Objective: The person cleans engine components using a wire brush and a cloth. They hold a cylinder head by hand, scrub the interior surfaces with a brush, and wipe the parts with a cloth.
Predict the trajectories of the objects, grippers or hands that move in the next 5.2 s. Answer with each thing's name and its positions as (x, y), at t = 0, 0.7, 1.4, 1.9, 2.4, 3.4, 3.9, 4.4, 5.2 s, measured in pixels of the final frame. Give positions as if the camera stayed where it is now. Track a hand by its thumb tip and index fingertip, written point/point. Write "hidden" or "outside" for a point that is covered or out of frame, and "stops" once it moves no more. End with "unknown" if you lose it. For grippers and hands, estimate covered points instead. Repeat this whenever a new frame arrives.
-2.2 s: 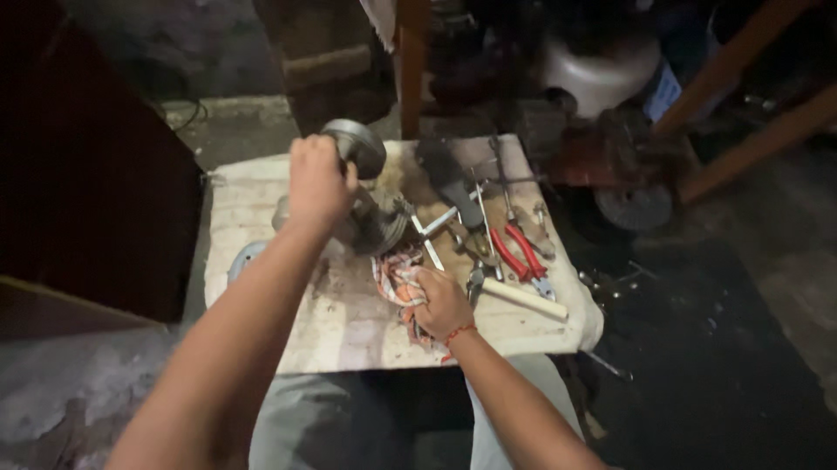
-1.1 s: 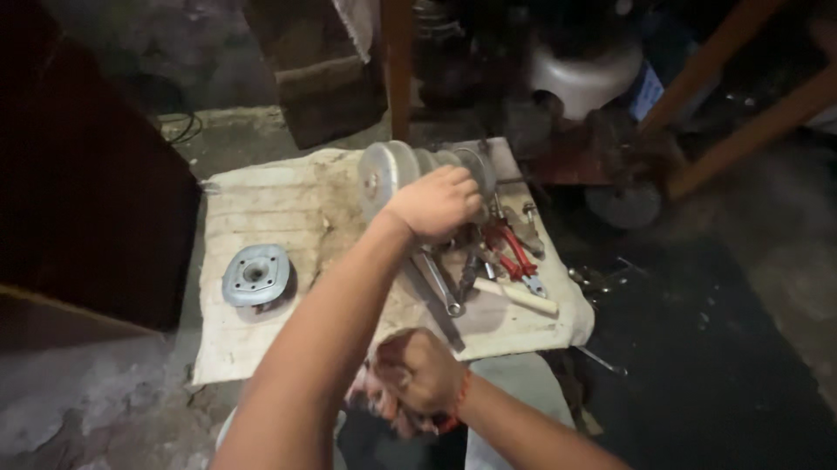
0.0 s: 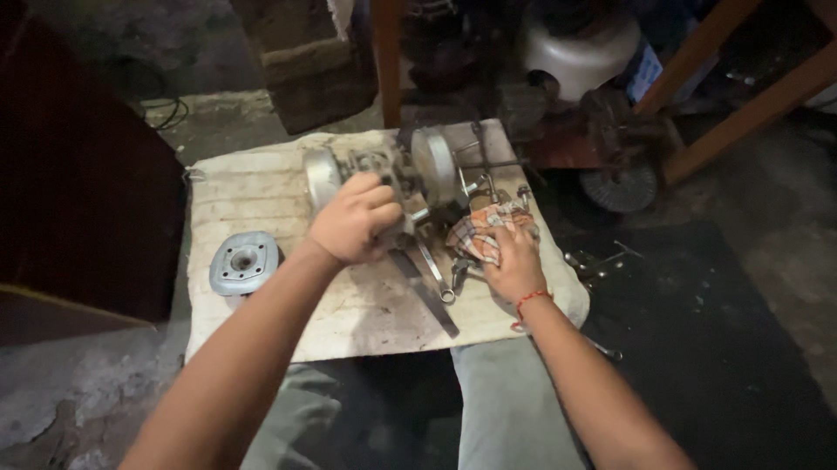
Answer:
small metal engine with finned cylinder and flywheel: (382, 183) (392, 191) (395, 193) (396, 194) (391, 194) (372, 176) (382, 266) (370, 235) (366, 215)
orange and white checked cloth: (487, 231) (485, 234) (487, 236) (483, 199) (482, 192) (482, 192) (482, 192) (482, 192) (503, 148)
left hand: (387, 242)/(384, 227) (372, 262)/(388, 153) (364, 235)/(389, 145) (373, 234)/(374, 149) (367, 233)/(364, 162) (323, 181)/(313, 169) (329, 222)/(339, 217) (317, 185)/(299, 167) (325, 189)/(317, 171)
right hand: (491, 260)/(486, 235) (495, 264)/(491, 237) (505, 247)/(504, 225) (476, 179)/(495, 166) (433, 193)/(446, 155) (402, 96)/(386, 102) (391, 215)/(423, 213) (368, 169)/(373, 167) (502, 152)/(500, 132)

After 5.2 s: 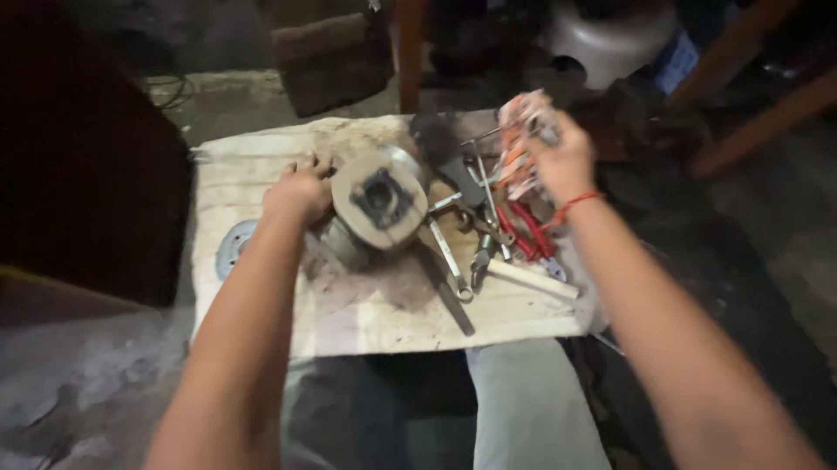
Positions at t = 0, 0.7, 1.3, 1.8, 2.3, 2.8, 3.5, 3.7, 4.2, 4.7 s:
small metal engine with finned cylinder and flywheel: (369, 209) (349, 213) (351, 194) (350, 195) (345, 187) (337, 186) (332, 192) (333, 193) (326, 190) (327, 191)
orange and white checked cloth: (522, 141) (448, 230) (417, 241) (540, 157) (513, 194) stops
small scrap of sandpaper: hidden hidden hidden hidden hidden (451, 242) (444, 213) (394, 205) (331, 187) (336, 198)
left hand: (326, 180)/(317, 160) (318, 206)/(310, 195) (355, 267)/(304, 189) (347, 268)/(305, 199) (341, 265)/(303, 193) (333, 260)/(316, 211) (323, 262)/(303, 206) (325, 267)/(300, 195) (324, 264)/(293, 190) (322, 267)/(295, 197)
right hand: (518, 144)/(517, 123) (405, 272)/(413, 200) (430, 246)/(428, 230) (562, 143)/(575, 135) (505, 263)/(496, 229) (453, 256)/(443, 238) (426, 208)/(428, 210) (389, 203)/(386, 199) (360, 230)/(331, 191) (358, 213)/(349, 207)

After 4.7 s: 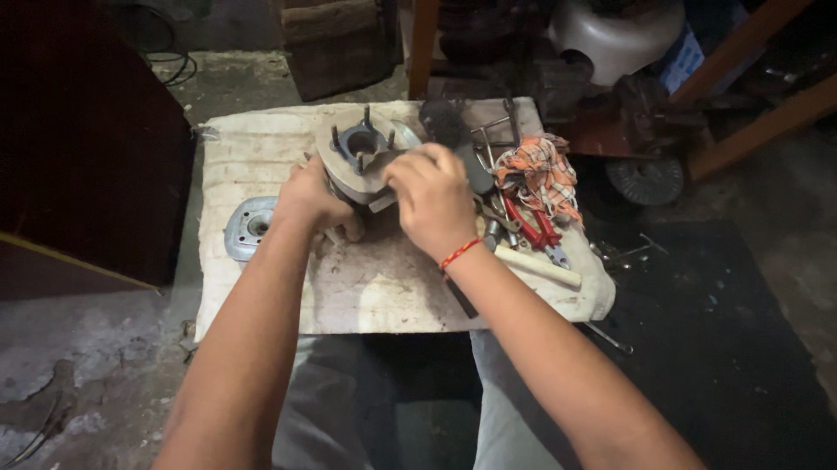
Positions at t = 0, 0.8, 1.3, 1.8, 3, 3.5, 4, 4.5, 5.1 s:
small scrap of sandpaper: (377, 164) (370, 162) (366, 166) (367, 165) (402, 154) (447, 235) hidden hidden hidden
thin screwdriver with brownish handle: hidden hidden hidden hidden hidden hidden (506, 187) (512, 188) (421, 185)
right hand: (396, 181)/(388, 174) (389, 180)/(379, 174) (381, 188)/(375, 181) (388, 215)/(390, 212) (394, 166)/(409, 149) (439, 236)/(456, 203) (507, 210)/(512, 185) (500, 218)/(512, 213) (458, 185)/(458, 184)

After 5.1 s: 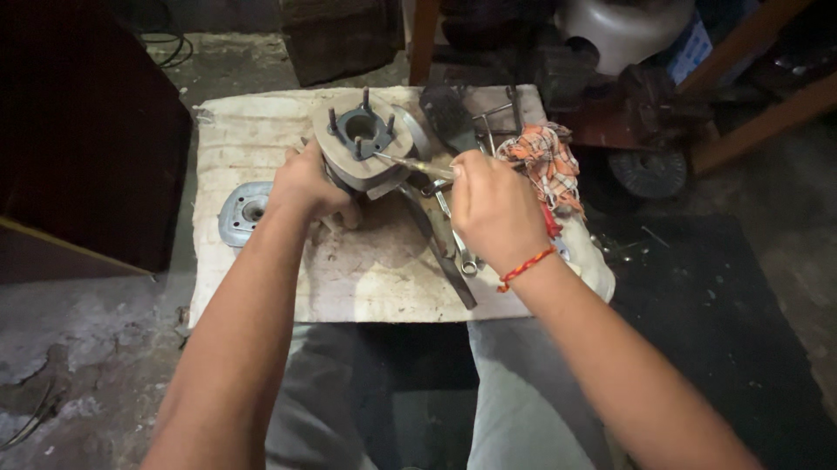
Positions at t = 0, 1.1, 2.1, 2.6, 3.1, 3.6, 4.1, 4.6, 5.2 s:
small scrap of sandpaper: hidden hidden hidden (432, 228) (380, 165) (373, 153) (383, 156) (371, 168) (409, 141)
thin screwdriver with brownish handle: (421, 167) (411, 165) (489, 162) (503, 193) stops
left hand: (351, 221)/(327, 140) (347, 224)/(326, 152) (346, 225)/(321, 144) (346, 224)/(319, 145) (347, 222)/(319, 143) (347, 221)/(321, 152) stops
right hand: (460, 170)/(460, 169) (420, 183)/(415, 157) (487, 170)/(492, 161) (435, 232)/(429, 222) (380, 173)/(381, 159) (393, 159)/(377, 154) (400, 160)/(386, 160) (395, 176)/(376, 171) (417, 148)/(407, 145)

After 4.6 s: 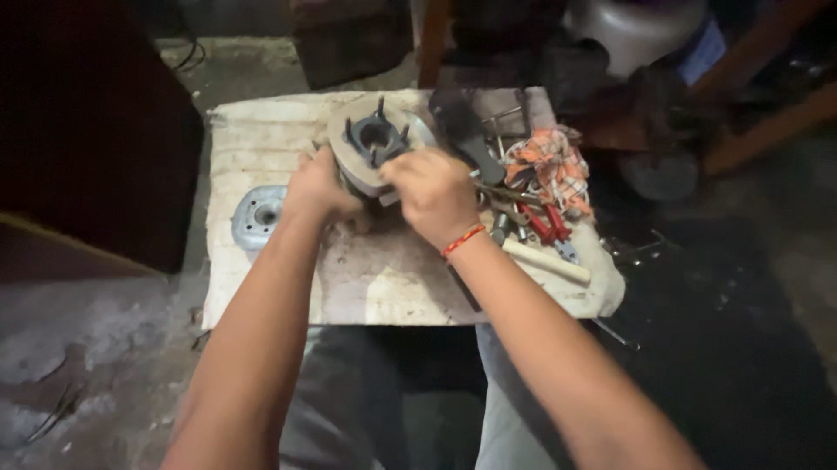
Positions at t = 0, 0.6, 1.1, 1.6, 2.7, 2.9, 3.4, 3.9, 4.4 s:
small scrap of sandpaper: (383, 172) (420, 146) (411, 153) (409, 159) (384, 174) (376, 184) (377, 180) (384, 174) (386, 175)
right hand: (406, 181)/(389, 176) (428, 153)/(418, 150) (422, 166)/(408, 159) (416, 172)/(412, 162) (407, 182)/(388, 183) (397, 203)/(378, 195) (394, 204)/(375, 198) (408, 196)/(387, 185) (410, 194)/(386, 185)

